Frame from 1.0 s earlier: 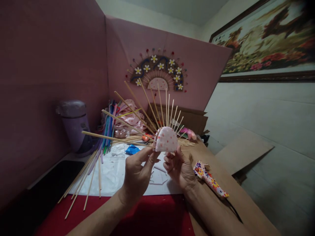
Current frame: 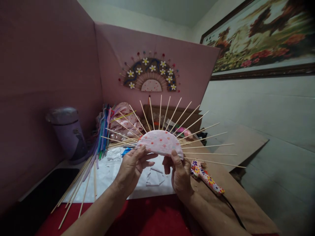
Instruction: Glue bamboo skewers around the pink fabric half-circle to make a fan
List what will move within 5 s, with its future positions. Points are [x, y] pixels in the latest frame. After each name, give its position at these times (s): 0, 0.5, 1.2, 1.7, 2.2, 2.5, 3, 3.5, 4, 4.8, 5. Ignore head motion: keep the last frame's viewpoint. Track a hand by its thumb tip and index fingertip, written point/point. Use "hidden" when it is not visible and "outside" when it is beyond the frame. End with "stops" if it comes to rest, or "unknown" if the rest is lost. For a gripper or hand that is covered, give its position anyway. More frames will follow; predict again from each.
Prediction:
pink fabric half-circle fan with skewers: [160, 143] [156, 146] [155, 147] [152, 146] [156, 147] [156, 150] [151, 149] [149, 150] [149, 148] [152, 148] [153, 148]
left hand: [147, 146]/[150, 148] [149, 147]/[152, 147] [147, 150]/[149, 143] [145, 150]/[147, 142] [144, 148]/[148, 144] [145, 146]/[148, 146] [142, 142]/[145, 147] [141, 142]/[144, 149] stops
right hand: [172, 152]/[167, 164] [168, 165]/[167, 177] [162, 175]/[156, 170] [163, 173]/[161, 162] [164, 169]/[160, 162] [163, 171]/[159, 171] [167, 167]/[155, 167] [167, 163]/[154, 164] [172, 161]/[156, 160] [172, 149]/[168, 158] [174, 148]/[169, 158]

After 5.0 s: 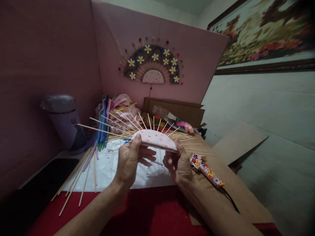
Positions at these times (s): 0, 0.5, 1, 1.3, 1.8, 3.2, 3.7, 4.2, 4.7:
left hand: [143, 136]/[151, 143] [142, 137]/[151, 143] [143, 135]/[150, 141] [146, 135]/[149, 140] [151, 138]/[152, 139] [143, 135]/[145, 138] [144, 135]/[145, 139] stops

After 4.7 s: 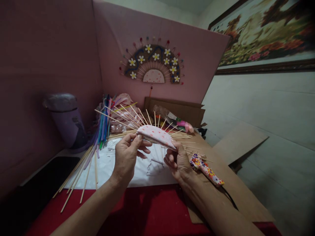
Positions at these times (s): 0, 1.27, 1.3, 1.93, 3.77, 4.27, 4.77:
pink fabric half-circle fan with skewers: [157, 136] [156, 137] [156, 137] [159, 134] [164, 147] [165, 150] [173, 141]
left hand: [144, 134]/[143, 139] [147, 136]/[146, 138] [147, 136]/[146, 138] [153, 143]/[151, 137] [153, 142]/[159, 145] [155, 143]/[160, 149] [155, 139]/[162, 148]

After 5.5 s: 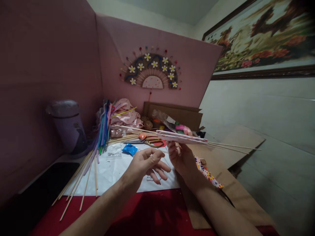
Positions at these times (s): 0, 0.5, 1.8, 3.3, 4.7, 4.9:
pink fabric half-circle fan with skewers: [181, 137] [175, 142] [174, 145] [166, 151] [152, 137] [156, 140]
left hand: [163, 150]/[164, 157] [154, 146]/[149, 135] [152, 145]/[151, 140] [164, 153]/[157, 139] [157, 154]/[153, 139] [163, 159]/[165, 144]
right hand: [176, 140]/[172, 135] [174, 142]/[175, 142] [171, 144]/[171, 142] [172, 151]/[173, 142] [174, 155]/[159, 143] [171, 145]/[166, 143]

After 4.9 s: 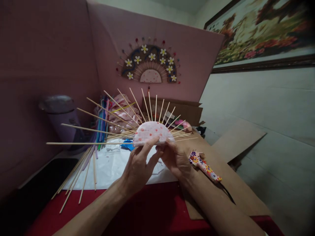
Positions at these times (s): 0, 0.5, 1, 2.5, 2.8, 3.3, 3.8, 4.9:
pink fabric half-circle fan with skewers: [153, 134] [162, 128] [164, 129] [149, 142] [146, 144] [146, 146] [144, 148] [146, 146]
left hand: [159, 153]/[161, 138] [214, 217]/[235, 202] [144, 141]/[143, 140] [135, 144]/[139, 144] [131, 144]/[134, 143] [133, 150]/[132, 148] [134, 146]/[134, 156] [134, 152]/[138, 150]
right hand: [167, 139]/[162, 137] [172, 135]/[170, 132] [172, 135]/[171, 133] [158, 145]/[155, 146] [154, 145]/[151, 164] [147, 158]/[144, 169] [146, 159]/[144, 168] [147, 156]/[145, 166]

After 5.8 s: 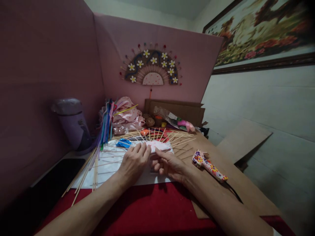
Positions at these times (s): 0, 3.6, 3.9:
pink fabric half-circle fan with skewers: [153, 147] [149, 132] [149, 132]
left hand: [147, 156]/[151, 149] [136, 142]/[141, 133] [135, 142]/[141, 133]
right hand: [155, 150]/[152, 158] [166, 149]/[165, 146] [165, 156]/[160, 146]

